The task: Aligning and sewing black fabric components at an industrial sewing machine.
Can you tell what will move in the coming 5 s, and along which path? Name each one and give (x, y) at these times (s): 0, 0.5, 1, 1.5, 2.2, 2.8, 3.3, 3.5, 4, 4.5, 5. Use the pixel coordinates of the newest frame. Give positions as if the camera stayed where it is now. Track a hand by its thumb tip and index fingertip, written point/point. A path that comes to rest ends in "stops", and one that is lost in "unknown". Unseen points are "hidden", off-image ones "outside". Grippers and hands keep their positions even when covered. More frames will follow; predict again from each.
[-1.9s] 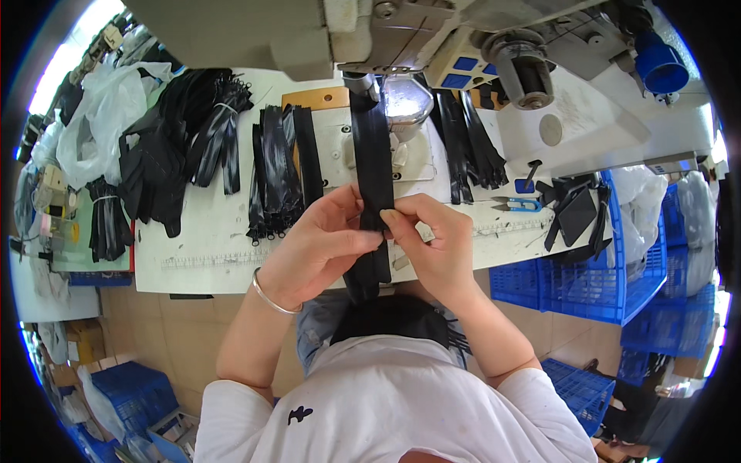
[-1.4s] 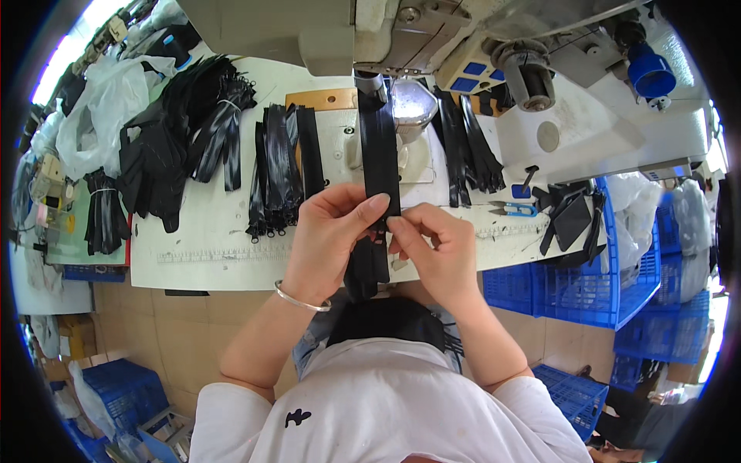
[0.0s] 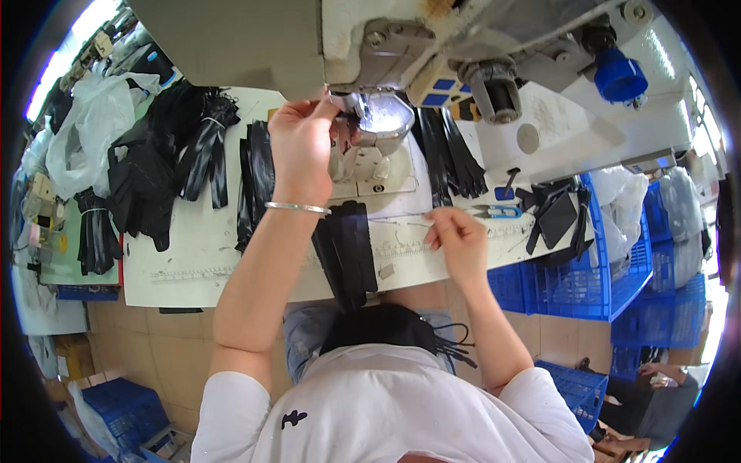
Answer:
black zipper: (344, 116) (264, 132) (264, 180) hidden hidden hidden hidden hidden hidden hidden hidden
black zipper: hidden (432, 167) (433, 173) (413, 227) (398, 240) (343, 196) (363, 214) (394, 216) (401, 236) (288, 191) (306, 184)
black fabric strip: hidden hidden hidden hidden (335, 234) (322, 259) (318, 272) (301, 267) (325, 238) hidden hidden
left hand: (341, 97)/(334, 102) (260, 157)/(261, 167) (273, 212)/(264, 219) (416, 273)/(395, 285) (354, 257)/(342, 253) (344, 283)/(327, 261) (324, 308)/(325, 285) (302, 292)/(301, 275) (332, 251)/(314, 232) (331, 235)/(329, 250) (336, 217)/(347, 220)
right hand: (436, 216)/(426, 218) (441, 207)/(449, 195) (445, 204)/(447, 189) (416, 299)/(409, 292) (426, 287)/(424, 283) (365, 244)/(367, 243) (398, 275)/(403, 267) (433, 297)/(440, 289) (449, 309)/(453, 301) (349, 243)/(351, 237) (348, 236)/(349, 247)

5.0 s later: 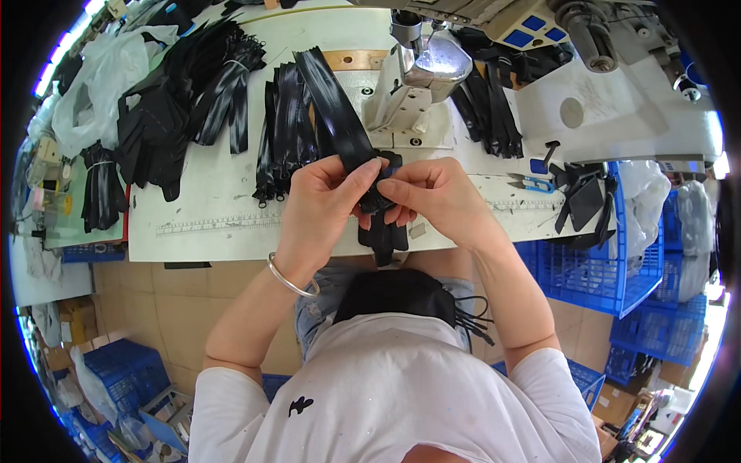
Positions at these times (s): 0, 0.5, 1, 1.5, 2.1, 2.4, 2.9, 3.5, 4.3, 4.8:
black zipper: (342, 125) (354, 109) (375, 116) (398, 127) (402, 123) (403, 124) (403, 118) (406, 114) (402, 62) (393, 57)
left hand: (374, 163)/(383, 169) (370, 110)/(376, 126) (375, 81)/(385, 102) (405, 96)/(404, 113) (413, 79)/(407, 98) (413, 77)/(405, 98) (408, 164)/(412, 161) (395, 152)/(396, 151) (392, 44)/(393, 49) (385, 38)/(382, 45)
right hand: (384, 185)/(383, 198) (402, 183)/(394, 190) (414, 188)/(407, 188) (421, 220)/(422, 215) (418, 203)/(420, 203) (416, 200)/(418, 201) (413, 181)/(419, 179) (416, 182)/(421, 189) (429, 146)/(426, 163) (501, 184)/(493, 180)

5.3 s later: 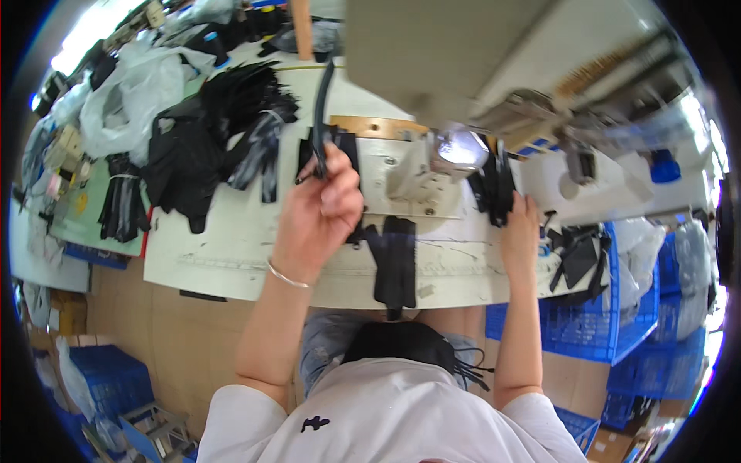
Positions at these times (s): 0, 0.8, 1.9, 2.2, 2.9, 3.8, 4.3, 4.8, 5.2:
black zipper: (321, 116) (322, 175) hidden hidden hidden hidden hidden hidden hidden
black zipper: hidden (505, 194) (400, 269) (387, 235) (389, 224) (422, 195) (425, 203) (425, 191) (428, 190)
left hand: (320, 154)/(329, 150) (319, 200)/(308, 201) (396, 276)/(385, 277) (393, 272)/(400, 270) (408, 255)/(400, 276) (430, 180)/(414, 204) (434, 170)/(416, 191) (433, 218)/(440, 218) (429, 223)/(430, 226)
right hand: (515, 217)/(519, 192) (518, 216)/(520, 200) (441, 314)/(437, 308) (418, 280)/(418, 273) (415, 274)/(410, 282) (429, 275)/(431, 276) (429, 265)/(428, 269) (431, 247)/(432, 248) (447, 241)/(437, 252)

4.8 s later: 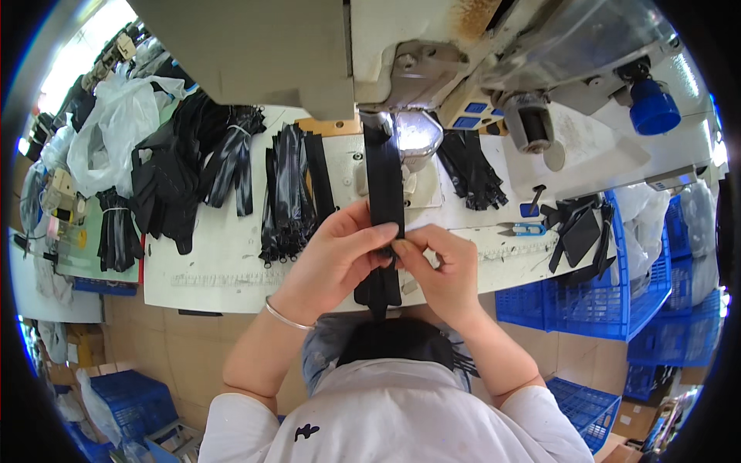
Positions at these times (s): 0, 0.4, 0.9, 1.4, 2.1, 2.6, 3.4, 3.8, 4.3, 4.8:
black zipper: (386, 185) (387, 184) (386, 186) (387, 161) (374, 133) (344, 123) (289, 184) hidden hidden hidden
black zipper: hidden hidden hidden hidden hidden hidden (482, 183) (405, 251) (418, 266) (353, 238)
left hand: (391, 214)/(402, 212) (390, 219)/(395, 222) (384, 220)/(387, 222) (383, 156)/(379, 164) (367, 112)/(370, 119) (337, 115)/(334, 118) (281, 192)/(264, 202) (420, 285)/(402, 307) (365, 279)/(342, 276) (350, 274)/(364, 278)
right hand: (400, 243)/(402, 243) (413, 236)/(407, 248) (399, 249)/(401, 256) (398, 181)/(400, 196) (484, 219)/(474, 226) (479, 196)/(484, 176) (492, 223)/(492, 221) (410, 320)/(407, 311) (432, 322)/(432, 289) (396, 291)/(397, 288)

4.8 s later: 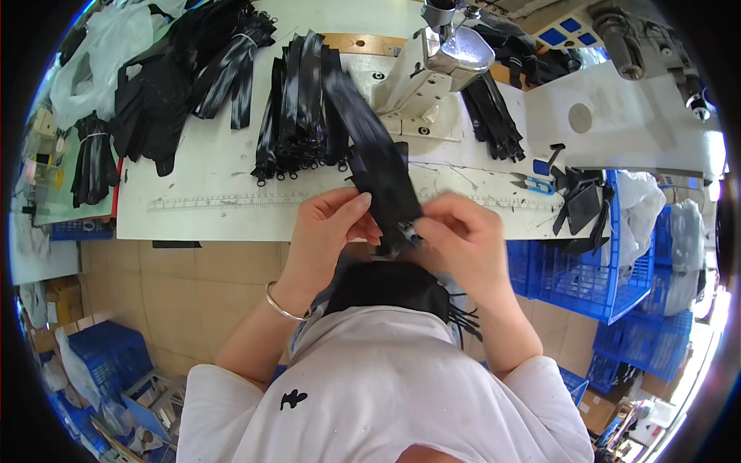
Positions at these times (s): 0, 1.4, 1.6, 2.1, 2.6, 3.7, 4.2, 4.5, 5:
black zipper: (373, 156) (414, 109) (424, 112) (430, 110) (420, 100) (425, 94) (430, 58) (433, 41) (382, 28)
left hand: (363, 198)/(377, 205) (418, 78)/(413, 105) (428, 80)/(421, 102) (439, 61)/(429, 88) (427, 125)/(419, 147) (416, 118)/(416, 122) (425, 51)/(422, 58) (420, 25)/(419, 27) (375, 17)/(374, 20)
right hand: (418, 221)/(418, 218) (428, 197)/(429, 206) (431, 200)/(430, 208) (431, 180)/(430, 194) (425, 170)/(424, 177) (432, 158)/(430, 166) (445, 80)/(442, 95) (458, 138)/(450, 145) (502, 154)/(511, 140)

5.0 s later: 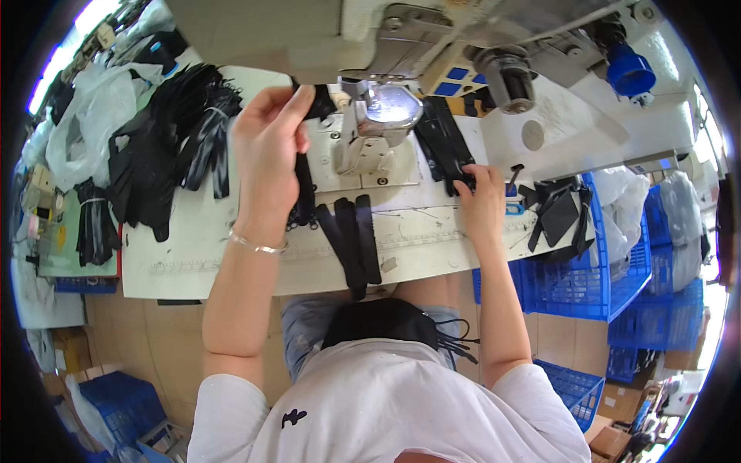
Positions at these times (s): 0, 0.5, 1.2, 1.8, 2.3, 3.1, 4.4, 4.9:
black zipper: (315, 102) (270, 160) hidden hidden hidden hidden hidden hidden
black zipper: hidden (452, 147) (373, 232) (385, 230) (311, 196) (329, 177) (364, 169) (363, 156)
black fabric strip: hidden (333, 236) (333, 236) (332, 243) (329, 217) hidden hidden hidden
left hand: (308, 91)/(308, 93) (272, 192)/(264, 192) (369, 246)/(358, 255) (340, 251)/(321, 253) (319, 227)/(332, 249) (337, 175)/(336, 202) (370, 126)/(364, 153) (363, 201)/(369, 194)
right hand: (463, 184)/(470, 170) (457, 188)/(462, 172) (399, 297)/(394, 298) (409, 277)/(407, 273) (354, 257)/(356, 253) (371, 249)/(369, 253) (379, 236)/(379, 239) (376, 216)/(376, 215)

